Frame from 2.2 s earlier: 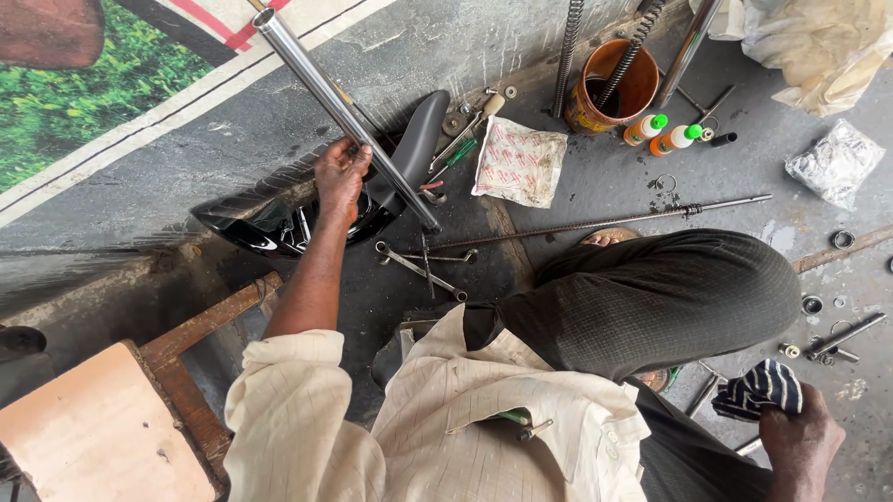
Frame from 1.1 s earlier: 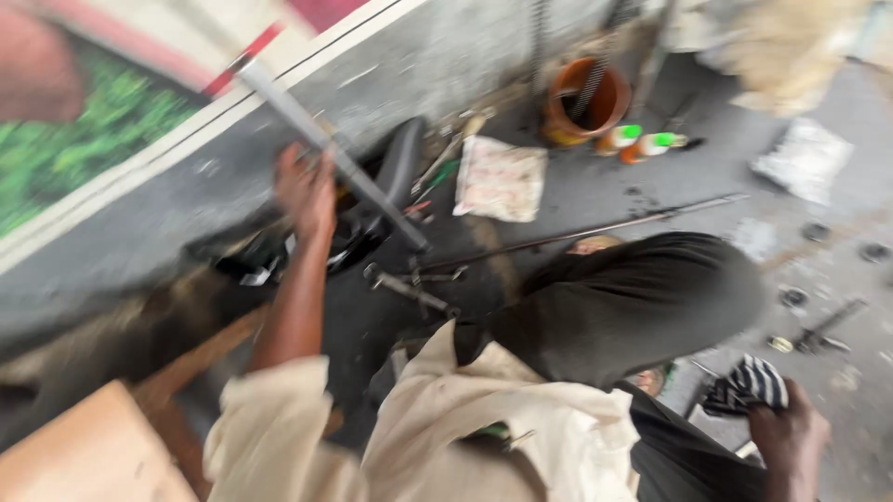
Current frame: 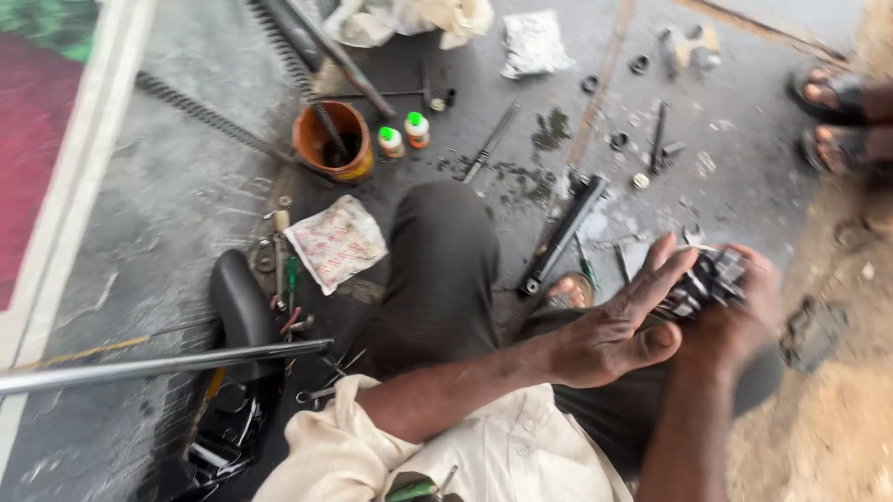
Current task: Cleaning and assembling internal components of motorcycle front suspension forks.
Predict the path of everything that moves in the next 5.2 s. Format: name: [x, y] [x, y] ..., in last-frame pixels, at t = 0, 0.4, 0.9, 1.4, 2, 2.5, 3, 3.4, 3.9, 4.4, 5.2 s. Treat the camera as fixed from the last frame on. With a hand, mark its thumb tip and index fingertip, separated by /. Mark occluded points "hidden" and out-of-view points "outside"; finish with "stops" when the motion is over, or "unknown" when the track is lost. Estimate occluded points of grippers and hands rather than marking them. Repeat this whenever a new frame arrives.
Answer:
black and white striped cloth: [702, 283] [693, 253] [705, 290] [750, 285] [721, 315] [700, 269] [762, 247] [679, 248] [647, 216] [680, 205] [749, 276]
short steel damper rod: [657, 137] [657, 137] [657, 137] [657, 137] [657, 137] [657, 137] [657, 137] [657, 137] [659, 170] [688, 137] [741, 216]
left hand: [664, 325]/[675, 240] [663, 302]/[679, 240] [733, 421]/[755, 284] [733, 325]/[775, 307] [308, 49]/[305, 43] [355, 290]/[358, 294] [476, 231]/[476, 197] [665, 257]/[661, 221] [592, 275]/[601, 228] [665, 194]/[640, 173] [700, 274]/[679, 277]
right hand: [749, 262]/[727, 255] [684, 268]/[675, 228] [765, 285]/[751, 267] [787, 324]/[768, 296] [756, 297]/[738, 306] [723, 248]/[712, 257] [827, 265]/[796, 222] [672, 215]/[673, 211] [645, 200]/[659, 211] [688, 173]/[683, 185] [808, 299]/[760, 262]

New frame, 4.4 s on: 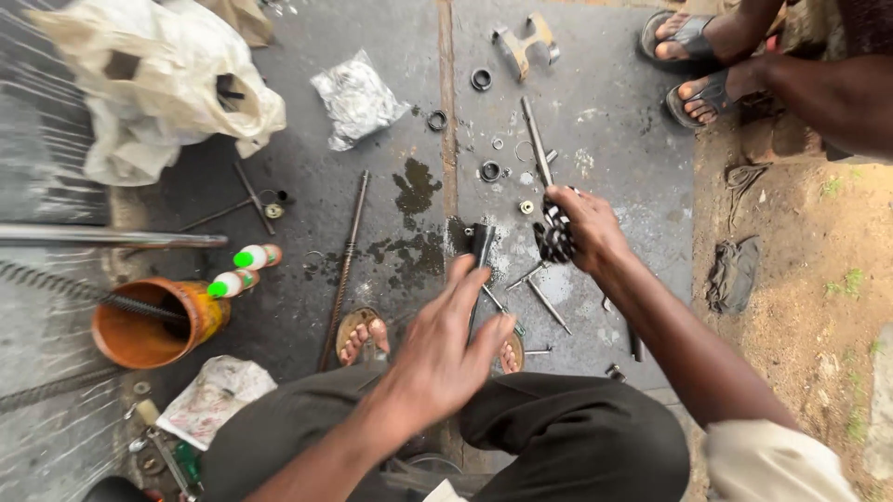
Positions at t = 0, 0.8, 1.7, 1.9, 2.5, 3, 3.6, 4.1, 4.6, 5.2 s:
black and white striped cloth: [555, 233] [629, 427] [585, 356] [505, 342] [542, 304] [557, 458] [563, 309] [610, 295] [739, 398] outside
short steel damper rod: [537, 146] [608, 361] [427, 355] [300, 476] [68, 498] [587, 438] [564, 371] [571, 367] outside outside
left hand: [504, 319]/[476, 271] [571, 438]/[553, 428] [443, 420]/[446, 408] outside outside [565, 476]/[549, 466] [558, 413]/[555, 440] [552, 418]/[524, 425] outside outside
right hand: [551, 193]/[552, 204] [704, 453]/[637, 400] [605, 335]/[596, 334] [524, 312]/[511, 323] [573, 292]/[548, 305] [575, 455]/[583, 429] [582, 280]/[589, 292] [619, 278]/[626, 284] [716, 375]/[702, 370] outside

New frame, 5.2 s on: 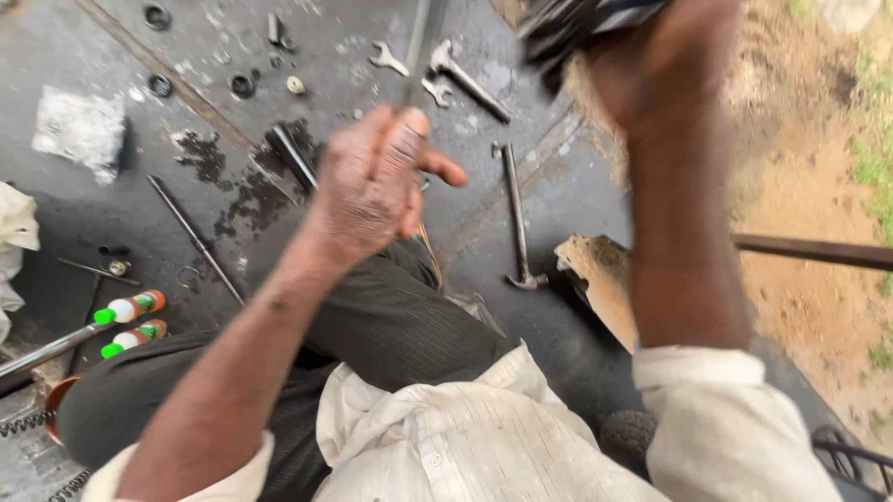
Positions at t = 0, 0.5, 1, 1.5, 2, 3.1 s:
black and white striped cloth: [579, 28] [390, 6] [337, 22] [332, 101] [290, 158] [289, 223]
short steel damper rod: [419, 56] [396, 119] [344, 157] [339, 153] [277, 136] [223, 198]
left hand: [418, 120]/[432, 148] [403, 172]/[398, 191] [346, 211]/[354, 238] [345, 235]/[367, 254] [312, 228]/[337, 226] [169, 173]/[193, 165]
right hand: outside/[514, 16] outside outside/[320, 16] [362, 17]/[302, 47] [283, 185]/[286, 194] [295, 251]/[289, 234]

